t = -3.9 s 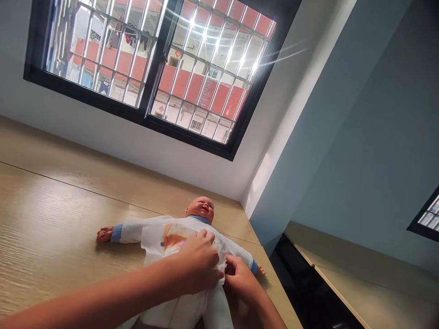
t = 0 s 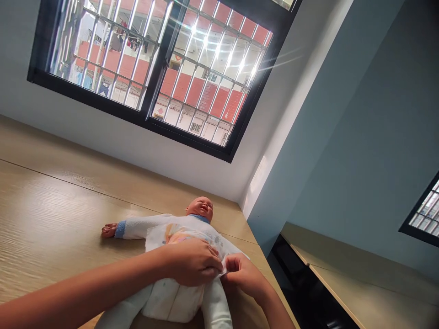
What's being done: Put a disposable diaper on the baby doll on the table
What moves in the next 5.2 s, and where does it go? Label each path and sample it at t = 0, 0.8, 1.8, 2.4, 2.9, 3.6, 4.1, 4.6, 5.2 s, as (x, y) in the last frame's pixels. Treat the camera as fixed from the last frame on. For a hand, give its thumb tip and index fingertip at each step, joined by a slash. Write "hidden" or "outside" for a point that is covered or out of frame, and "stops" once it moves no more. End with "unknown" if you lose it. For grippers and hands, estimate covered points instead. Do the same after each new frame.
white disposable diaper: (180, 279) (179, 279) (182, 279) (182, 274) (181, 274) (180, 277) (181, 271) (176, 260) (175, 263)
left hand: (215, 274)/(215, 281) (215, 281)/(205, 283) (212, 276)/(218, 266) (211, 283)/(225, 232) (209, 275)/(223, 251) (210, 268)/(220, 252) (161, 231)/(157, 233) (159, 237)/(162, 236) (159, 255)/(166, 251)
right hand: (225, 283)/(224, 277) (233, 280)/(232, 267) (223, 262)/(230, 256) (204, 249)/(207, 237) (212, 255)/(205, 258) (210, 255)/(202, 254) (209, 255)/(201, 254) (174, 232)/(169, 235) (168, 236)/(166, 234)

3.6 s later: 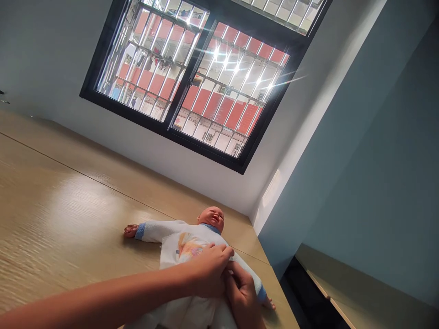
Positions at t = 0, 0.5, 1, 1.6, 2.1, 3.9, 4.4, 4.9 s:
white disposable diaper: (192, 287) (193, 282) (190, 269) (189, 271) (190, 271) (195, 276) stops
left hand: (222, 282)/(231, 267) (177, 237)/(172, 239) (176, 243)/(177, 242) (176, 261)/(181, 258) (178, 267)/(187, 264) (183, 242)/(190, 250) (161, 268)/(168, 260) (164, 275)/(166, 267)
right hand: (223, 269)/(214, 266) (222, 268)/(213, 266) (190, 240)/(185, 243) (184, 243)/(181, 241) (192, 241)/(189, 242) (185, 253)/(192, 256) (193, 254)/(196, 256) (190, 253)/(196, 254)

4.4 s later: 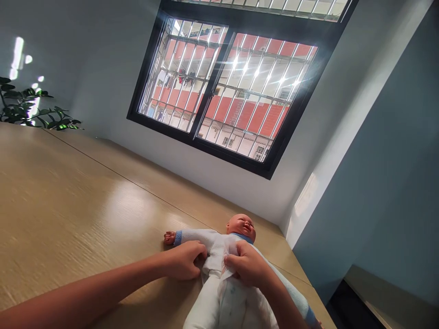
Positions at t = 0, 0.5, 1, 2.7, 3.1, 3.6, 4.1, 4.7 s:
white disposable diaper: (232, 287) (233, 286) (233, 286) (231, 287) (231, 283) (230, 281) (236, 284) (243, 291)
left hand: (197, 272)/(203, 264) (202, 279)/(203, 271) (199, 272)/(201, 275) (196, 262)/(197, 259) (193, 263)/(195, 259) (186, 254)/(191, 253) (219, 254)/(213, 251) (237, 265)/(237, 268)
right hand: (228, 263)/(231, 264) (225, 261)/(231, 262) (225, 262)/(230, 263) (221, 269)/(213, 278) (205, 268)/(207, 286) (217, 268)/(217, 285) unknown

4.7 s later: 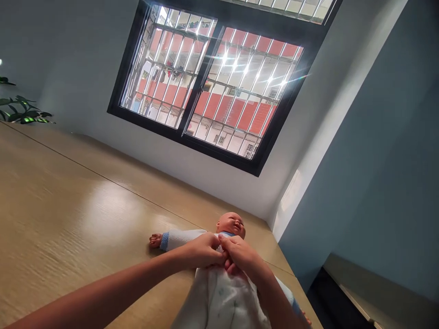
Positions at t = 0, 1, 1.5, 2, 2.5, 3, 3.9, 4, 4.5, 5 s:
white disposable diaper: (227, 289) (230, 309) (230, 310) (231, 304) (230, 298) (231, 307) (232, 296) (233, 296) (230, 297) (218, 301)
left hand: (221, 264)/(222, 266) (226, 276)/(223, 265) (222, 272)/(225, 273) (223, 273)/(231, 279) (228, 289)/(235, 276) (229, 294)/(236, 275) (254, 316)/(261, 312) (252, 317)/(259, 312) (248, 317)/(259, 304) unknown
right hand: (218, 238)/(219, 258) (227, 272)/(225, 265) (229, 271)/(229, 265) (247, 261)/(252, 261) (245, 281)/(256, 289) (258, 278)/(264, 288) (256, 275)/(263, 286) (254, 275)/(261, 286) (257, 271)/(252, 280) (241, 282)/(229, 272)

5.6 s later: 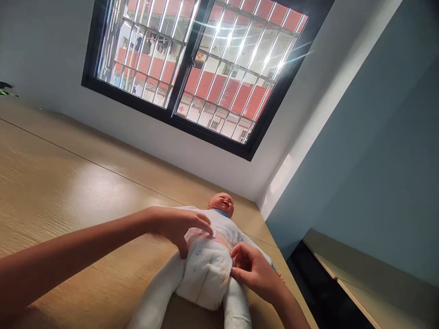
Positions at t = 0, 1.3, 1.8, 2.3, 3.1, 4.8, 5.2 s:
left hand: (184, 257)/(214, 237) (192, 248)/(202, 240) (196, 248)/(203, 238) (187, 268)/(206, 246) unknown
right hand: (230, 271)/(233, 263) (232, 279)/(237, 268) (222, 282)/(229, 272) (225, 289)/(236, 275) (230, 301)/(216, 295) (231, 285)/(222, 286) (224, 290)/(216, 285)

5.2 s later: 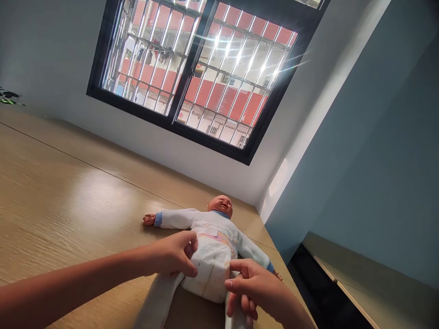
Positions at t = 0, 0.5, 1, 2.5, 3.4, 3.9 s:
left hand: (194, 275)/(193, 251) (193, 273)/(193, 250) (180, 270)/(189, 254) (196, 245)/(198, 235) (188, 234)/(184, 238) (196, 238)/(196, 236)
right hand: (224, 286)/(217, 282) (224, 276)/(211, 278) (230, 293)/(225, 287) (225, 259)/(236, 269) (239, 244)/(247, 263) (235, 245)/(236, 254)

